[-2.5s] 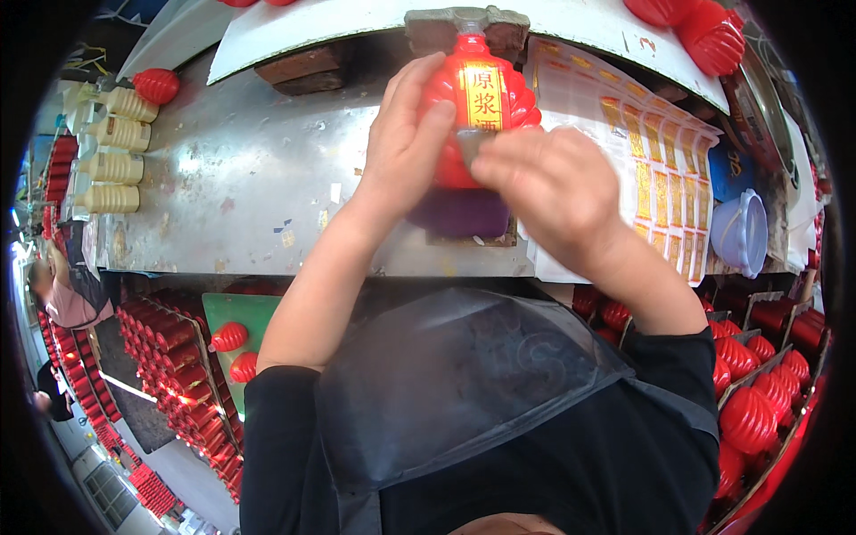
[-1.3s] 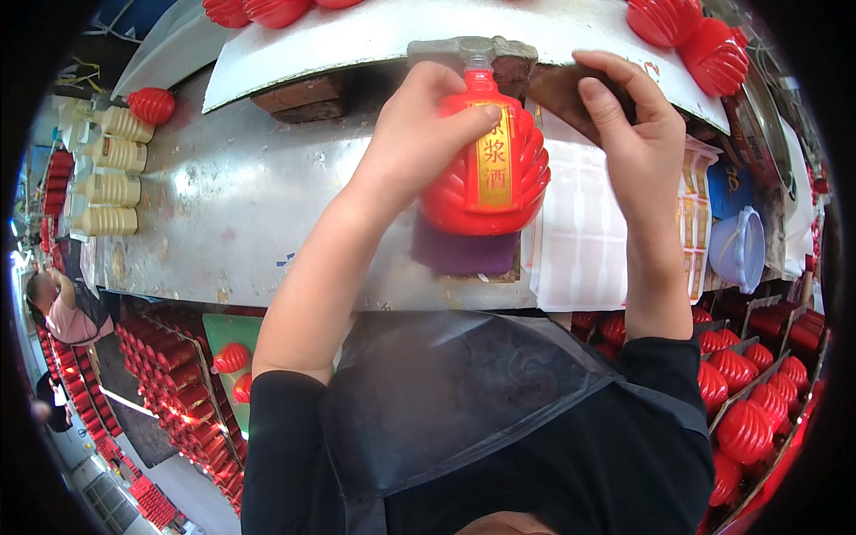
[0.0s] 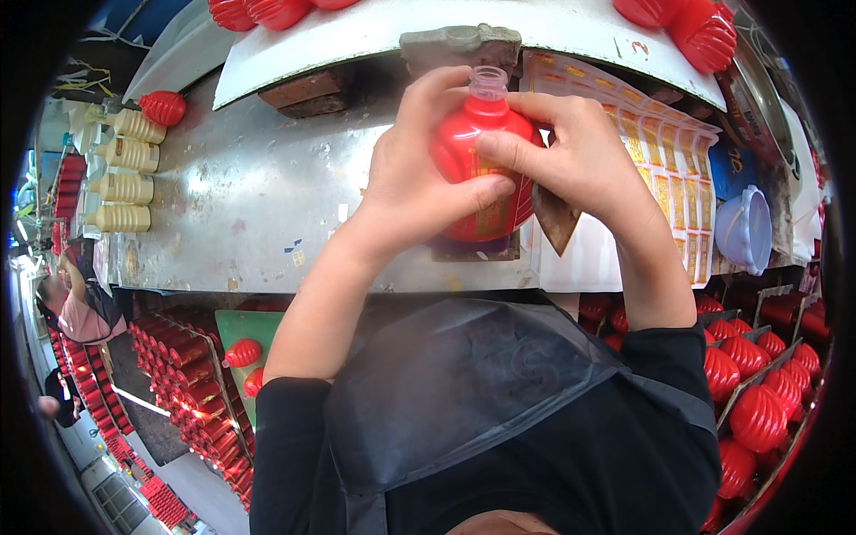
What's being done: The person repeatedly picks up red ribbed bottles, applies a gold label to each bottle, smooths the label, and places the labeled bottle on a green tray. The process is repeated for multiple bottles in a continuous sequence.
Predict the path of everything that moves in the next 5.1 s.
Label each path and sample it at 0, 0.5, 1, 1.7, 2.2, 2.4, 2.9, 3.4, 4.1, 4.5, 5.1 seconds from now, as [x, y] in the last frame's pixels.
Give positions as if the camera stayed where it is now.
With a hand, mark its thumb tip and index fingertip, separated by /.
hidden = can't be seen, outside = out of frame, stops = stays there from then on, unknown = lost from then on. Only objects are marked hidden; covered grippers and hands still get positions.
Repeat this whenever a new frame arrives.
red ribbed bottle with gold label: [484, 163] [489, 167] [483, 165] [484, 161] [476, 141] [474, 137] [474, 137] [477, 142] [474, 143] [475, 143] [482, 158]
flat brown scraper: [556, 217] [532, 115] [489, 109] [520, 87] [485, 230] [483, 173] [497, 158] [465, 65] [497, 160] [482, 178] [536, 74]
left hand: [508, 187]/[462, 72] [505, 181]/[452, 66] [508, 176]/[451, 63] [497, 116]/[458, 66] [443, 64]/[448, 69] [430, 68]/[446, 66] [425, 85]/[446, 78] [433, 92]/[439, 71] [465, 79]/[452, 73] [473, 76]/[455, 74] [454, 73]/[453, 73]
right hand: [492, 148]/[497, 110] [523, 118]/[506, 78] [491, 110]/[478, 62] [524, 91]/[517, 53] [505, 237]/[497, 233] [506, 199]/[492, 186] [492, 173]/[478, 142] [469, 67]/[456, 38] [530, 162]/[523, 150] [510, 175]/[499, 162] [522, 80]/[513, 43]

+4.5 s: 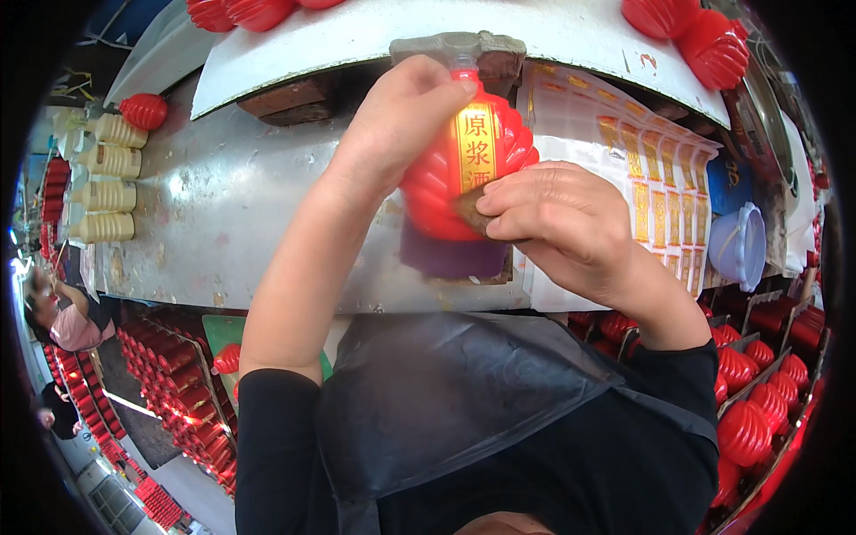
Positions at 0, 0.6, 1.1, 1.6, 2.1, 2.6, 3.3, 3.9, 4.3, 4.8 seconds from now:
red ribbed bottle with gold label: [468, 160] [476, 178] [479, 184] [490, 188] [522, 178] [276, 359] [258, 372] stops
flat brown scraper: [477, 209] [543, 96] [514, 118] [514, 133] [613, 170] [571, 97] [555, 99] [508, 158] [513, 179] [498, 172]
left hand: [469, 87]/[450, 84] [449, 86]/[448, 84] [439, 96]/[441, 87] [458, 114]/[456, 97] [560, 156]/[533, 143] [219, 346]/[224, 350] [257, 370]/[263, 372] [134, 153]/[120, 148] [139, 99]/[121, 98] [130, 122]/[125, 130]
right hand: [507, 203]/[497, 195] [526, 102]/[520, 60] [508, 119]/[491, 73] [525, 125]/[515, 83] [607, 165]/[608, 146] [592, 81]/[591, 37] [556, 75]/[547, 50] [504, 146]/[500, 122] [510, 159]/[510, 140] [499, 154]/[497, 133]

